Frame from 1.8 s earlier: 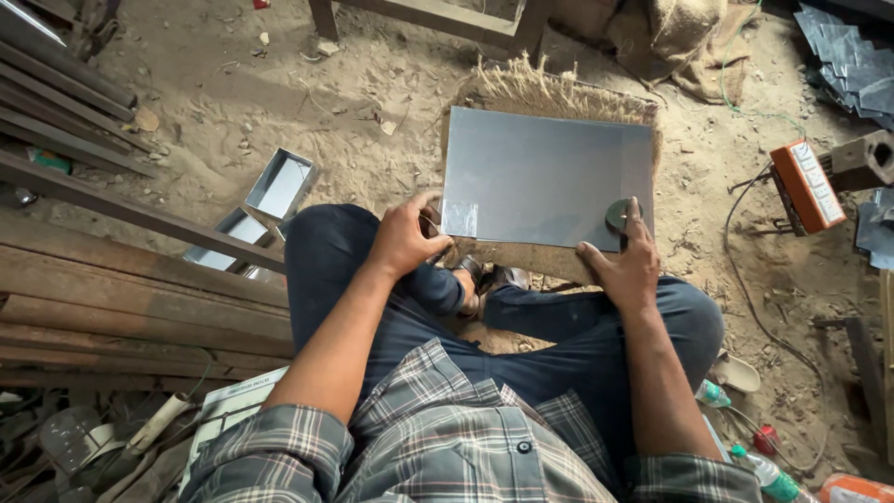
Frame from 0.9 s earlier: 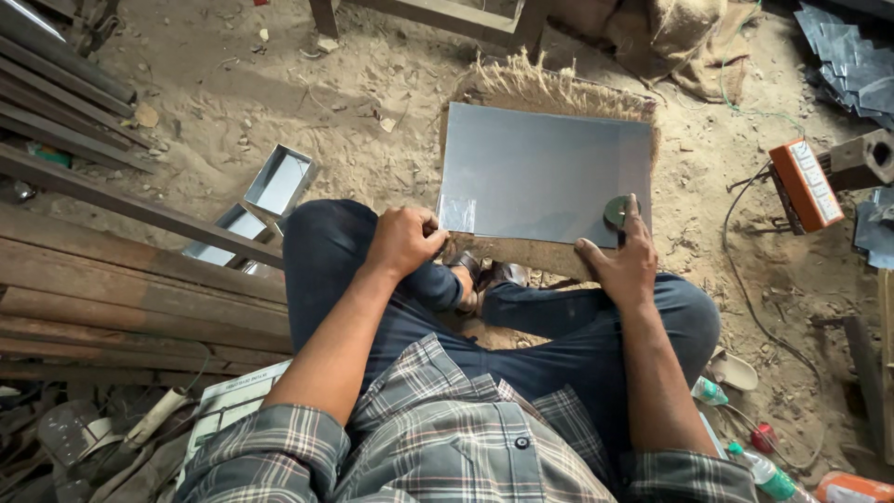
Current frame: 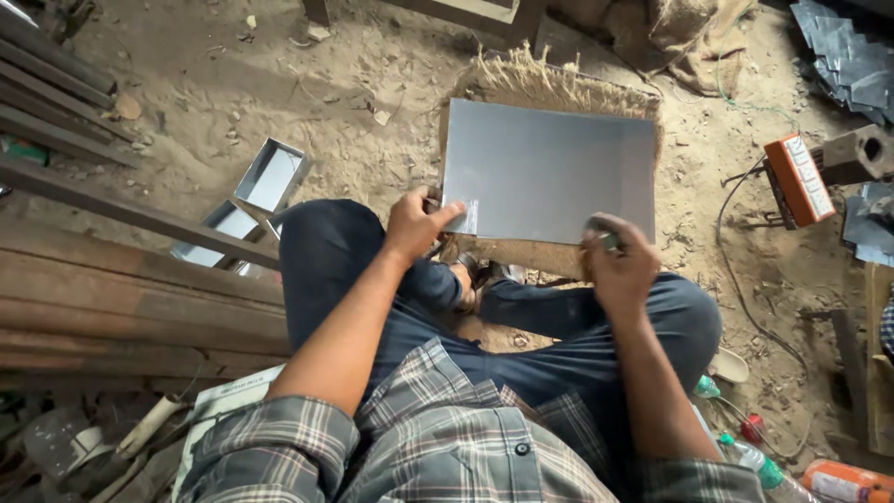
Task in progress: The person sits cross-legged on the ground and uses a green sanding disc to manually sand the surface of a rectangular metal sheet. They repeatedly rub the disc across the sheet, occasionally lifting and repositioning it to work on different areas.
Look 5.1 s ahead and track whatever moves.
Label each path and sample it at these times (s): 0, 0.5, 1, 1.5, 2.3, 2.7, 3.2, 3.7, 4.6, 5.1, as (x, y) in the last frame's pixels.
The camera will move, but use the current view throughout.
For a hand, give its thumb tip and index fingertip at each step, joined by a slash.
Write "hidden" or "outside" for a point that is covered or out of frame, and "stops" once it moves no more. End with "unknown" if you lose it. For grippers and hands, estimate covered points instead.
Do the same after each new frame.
green sanding disc: (603, 235) (496, 210) (488, 189) (487, 192) (490, 212) (491, 194) (505, 248) (506, 256) stops
left hand: (457, 204)/(442, 202) (461, 204)/(449, 213) (458, 201)/(463, 203) (458, 199)/(464, 201) (466, 204)/(462, 205) (467, 208)/(462, 207) (468, 212)/(456, 214) (451, 230)/(457, 188) (453, 234)/(457, 189) (453, 236)/(438, 201)
right hand: (588, 232)/(600, 215) (493, 216)/(509, 192) (480, 194)/(494, 163) (484, 194)/(492, 169) (487, 214)/(490, 192) (491, 199)/(494, 176) (502, 255)/(510, 228) (501, 259)/(510, 230) stops

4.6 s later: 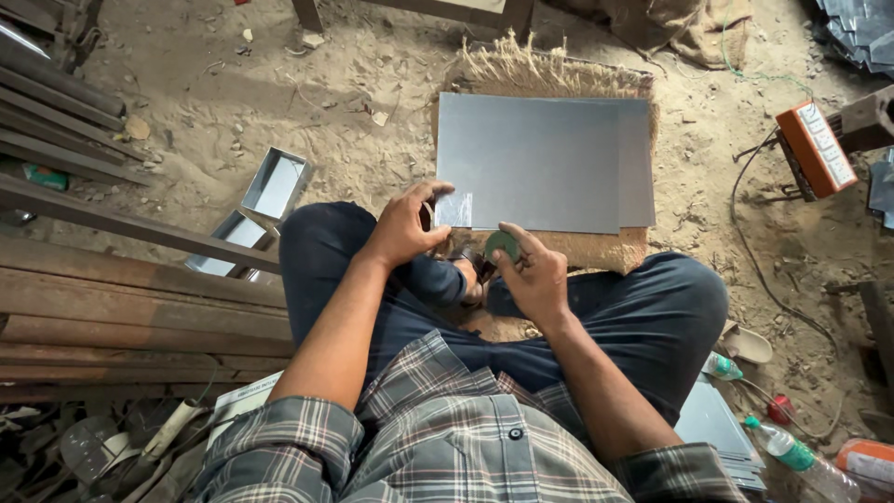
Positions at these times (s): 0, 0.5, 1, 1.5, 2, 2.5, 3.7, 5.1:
green sanding disc: (501, 249) (502, 248) (503, 248) (507, 246) (510, 243) (512, 244) (508, 241) (479, 178)
left hand: (449, 228)/(449, 184) (449, 231)/(432, 196) (449, 227)/(436, 207) (449, 224)/(439, 215) (449, 223)/(438, 217) (450, 224)/(434, 222) (448, 228)/(436, 214) (453, 196)/(446, 176)
right hand: (497, 252)/(504, 222) (497, 253)/(504, 222) (498, 251)/(505, 221) (500, 250)/(507, 220) (503, 246)/(512, 217) (505, 246)/(512, 217) (502, 245)/(511, 217) (474, 180)/(482, 155)

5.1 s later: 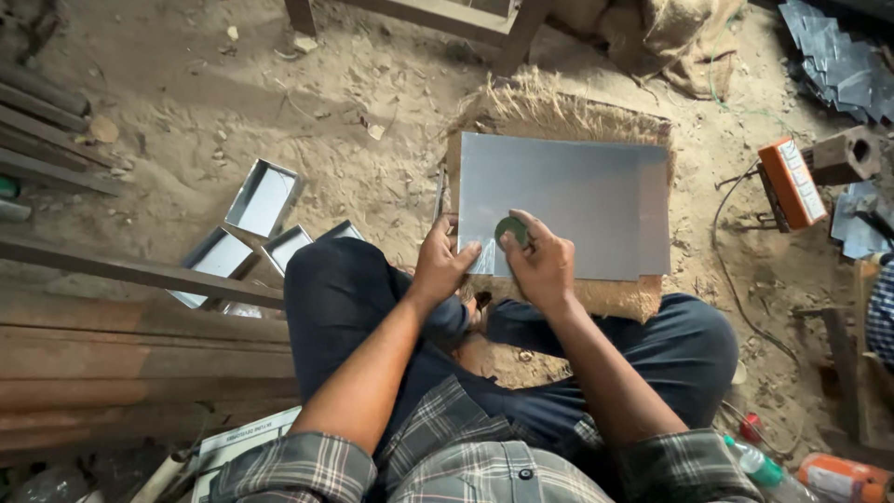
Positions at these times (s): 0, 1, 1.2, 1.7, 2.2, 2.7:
green sanding disc: (511, 232) (509, 228) (511, 238) (517, 244) (509, 291) (513, 259)
right hand: (506, 234)/(514, 208) (504, 232)/(519, 209) (506, 242)/(518, 229) (515, 247)/(521, 229) (512, 286)/(510, 272) (513, 262)/(520, 246)

